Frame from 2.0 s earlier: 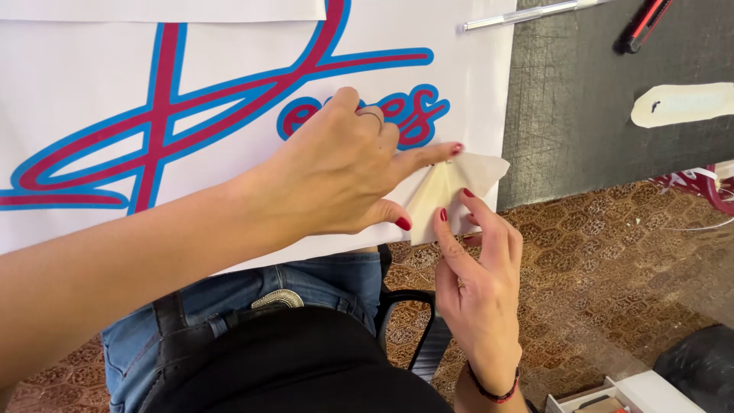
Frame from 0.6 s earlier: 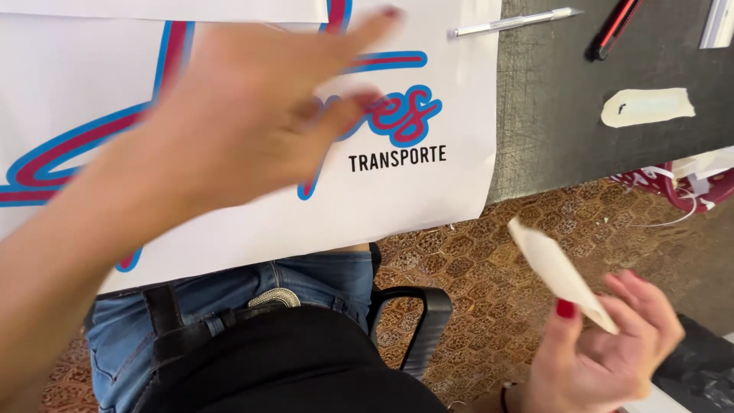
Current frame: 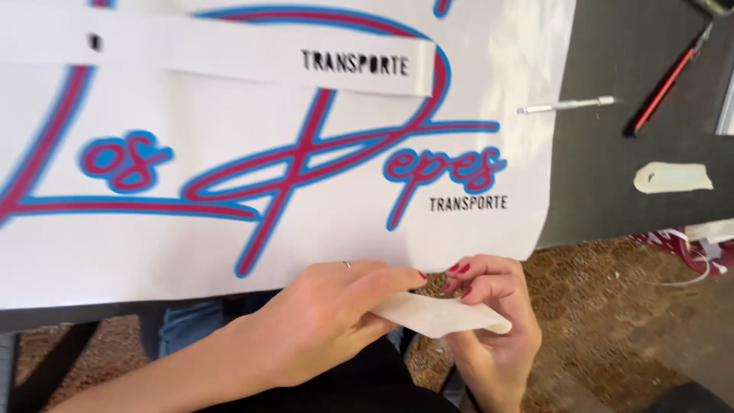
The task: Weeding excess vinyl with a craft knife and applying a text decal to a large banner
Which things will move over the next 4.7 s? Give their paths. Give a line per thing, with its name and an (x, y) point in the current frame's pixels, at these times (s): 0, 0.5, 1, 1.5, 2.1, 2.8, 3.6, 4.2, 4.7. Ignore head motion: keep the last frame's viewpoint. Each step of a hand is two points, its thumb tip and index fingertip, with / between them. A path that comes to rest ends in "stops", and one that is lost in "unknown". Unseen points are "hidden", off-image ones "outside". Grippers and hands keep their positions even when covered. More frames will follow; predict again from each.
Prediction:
cream transfer tape piece: (442, 314) (368, 268) (374, 234) (520, 93) (515, 26) stops
silver craft knife: (569, 104) (569, 104) (569, 104) (569, 104) (569, 104) (690, 130) (346, 129) stops
white strip with black lettering: (218, 48) (218, 48) (218, 48) (218, 48) (218, 48) (221, 77) (234, 141) (229, 153) (227, 143)
left hand: (403, 318)/(417, 280) (339, 279)/(306, 277) (289, 218)/(282, 246) (289, 190)/(293, 166) (206, 179)/(217, 172) (319, 98)/(310, 79) (289, 58)/(301, 50) (302, 60)/(310, 57) (300, 60)/(310, 59)
right hand: (446, 300)/(463, 304) (408, 278)/(413, 254) (460, 237)/(462, 226) (596, 65)/(596, 84) (622, 64)/(630, 61) (677, 142)/(661, 131) (337, 91)/(344, 84) (338, 83)/(341, 88) (336, 85)/(334, 80)

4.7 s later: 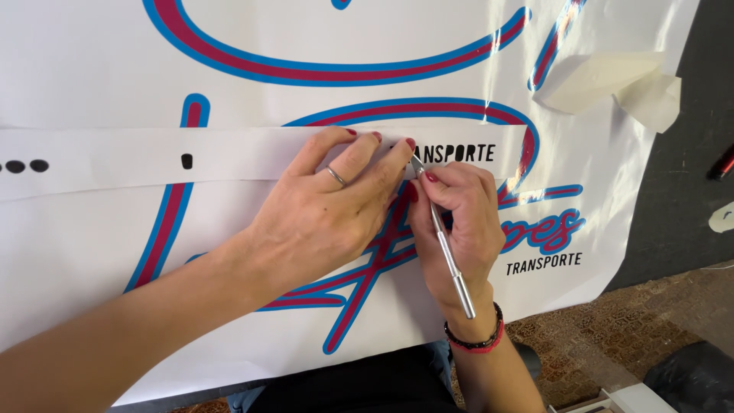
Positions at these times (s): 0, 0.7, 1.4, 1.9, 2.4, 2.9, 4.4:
silver craft knife: (445, 243) (451, 247) (466, 254) (470, 267) (460, 258) (462, 255) (462, 243)
left hand: (396, 180)/(402, 169) (380, 181)/(387, 172) (366, 170)/(390, 169) (370, 171)/(376, 185) (375, 169)/(379, 178) (406, 191)/(404, 160) (405, 180)/(418, 146)
right hand: (421, 179)/(425, 184) (425, 179)/(428, 175) (438, 183)/(441, 181) (436, 192)/(442, 193) (430, 185)/(436, 193) (440, 193)/(446, 202) (439, 182)/(443, 190)

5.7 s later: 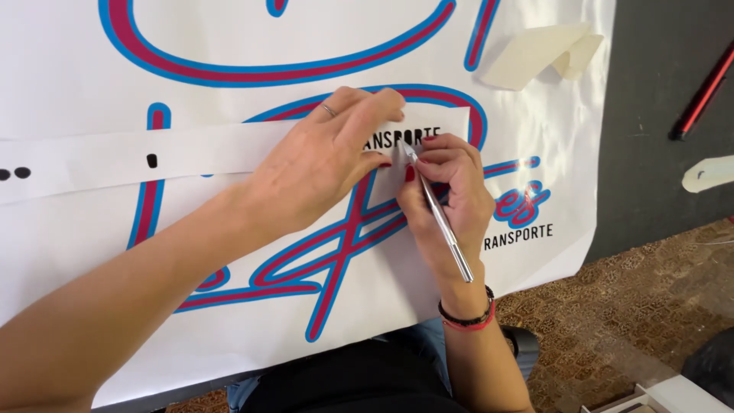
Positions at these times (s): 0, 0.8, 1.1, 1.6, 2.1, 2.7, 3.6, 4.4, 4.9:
silver craft knife: (437, 211) (442, 207) (444, 207) (449, 218) (449, 218) (449, 217) (452, 217) stops
left hand: (382, 154)/(396, 117) (381, 144)/(395, 121) (382, 152)/(399, 125) (386, 140)/(405, 132) (388, 140)/(408, 134) (392, 135)/(401, 141) (390, 136)/(402, 143) (404, 143)/(404, 147) (403, 142)/(396, 150)

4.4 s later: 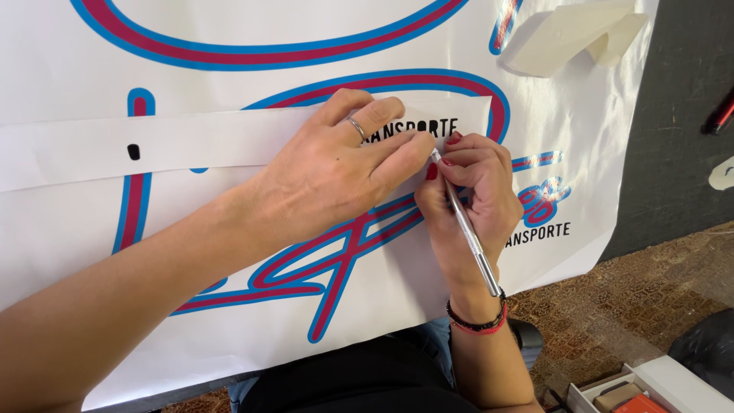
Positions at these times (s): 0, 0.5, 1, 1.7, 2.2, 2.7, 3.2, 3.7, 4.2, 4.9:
silver craft knife: (466, 223) (471, 223) (605, 115) (513, 73) (514, 74) (521, 76) (522, 79) stops
white strip with black lettering: (229, 139) (229, 139) (226, 138) (238, 143) (237, 142) (238, 142) (243, 141) stops
left hand: (417, 141)/(417, 145) (416, 139)/(409, 149) (391, 135)/(412, 145) (390, 131)/(406, 145) (392, 128)/(403, 147) (392, 132)/(420, 139) (413, 141)/(410, 151) (416, 164)/(406, 175) (412, 151)/(424, 156) (408, 140)/(419, 153)
right hand: (445, 169)/(447, 177) (443, 164)/(449, 175) (537, 103)/(521, 135) (461, 81)/(460, 96) (462, 86)/(458, 101) (468, 83)/(464, 108) (480, 78)/(469, 100) (486, 76)/(473, 102) (474, 84)/(467, 100) (476, 86)/(468, 101)

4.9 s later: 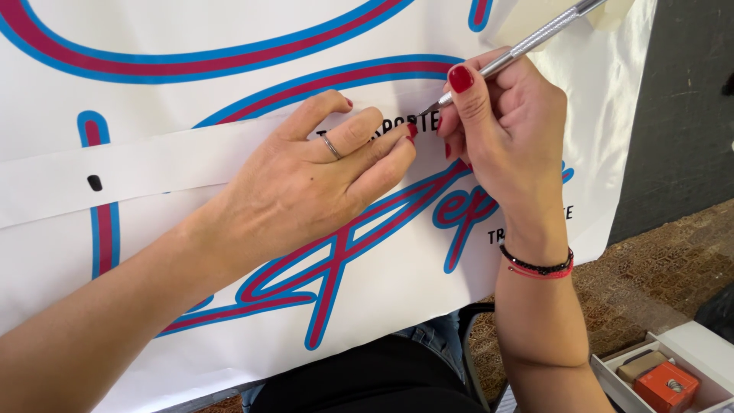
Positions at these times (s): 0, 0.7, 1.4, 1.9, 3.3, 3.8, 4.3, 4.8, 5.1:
silver craft knife: (514, 54) (509, 53) (513, 52) (527, 48) (727, 317) (535, 286) (426, 78) (422, 81) (418, 84)
white strip with black lettering: (212, 156) (210, 157) (211, 157) (208, 156) (101, 211) (109, 197) (109, 205) (128, 195) (133, 194)
left hand: (385, 135)/(397, 149) (384, 134)/(394, 150) (385, 135)/(393, 153) (387, 137)/(403, 147) (105, 308)/(109, 302) (355, 247)/(299, 192) (360, 236)/(324, 199) (352, 224)/(325, 192) (359, 222)/(321, 171)
right hand: (457, 68)/(451, 84) (452, 71)/(448, 83) (446, 73)/(444, 88) (474, 52)/(468, 70) (675, 266)/(728, 256) (491, 244)/(504, 228) (371, 95)/(376, 112) (367, 98)/(373, 115) (363, 103)/(368, 117)

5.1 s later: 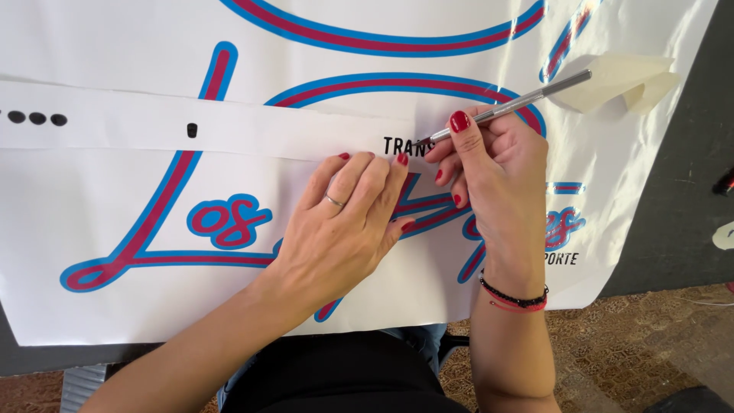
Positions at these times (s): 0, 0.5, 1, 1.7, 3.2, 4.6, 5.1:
silver craft knife: (505, 109) (508, 110) (508, 122) (504, 121) (505, 121) (449, 209) (484, 217)
left hand: (411, 213)/(400, 158) (424, 219)/(408, 152) (399, 201)/(386, 167) (390, 197)/(389, 163) (401, 200)/(395, 163) (382, 203)/(383, 176) (378, 198)/(382, 177)
right hand: (458, 111)/(449, 126) (462, 111)/(453, 132) (463, 118)/(448, 147) (459, 118)/(445, 142) (461, 114)/(447, 139) (430, 181)/(441, 166) (465, 180)/(476, 172)

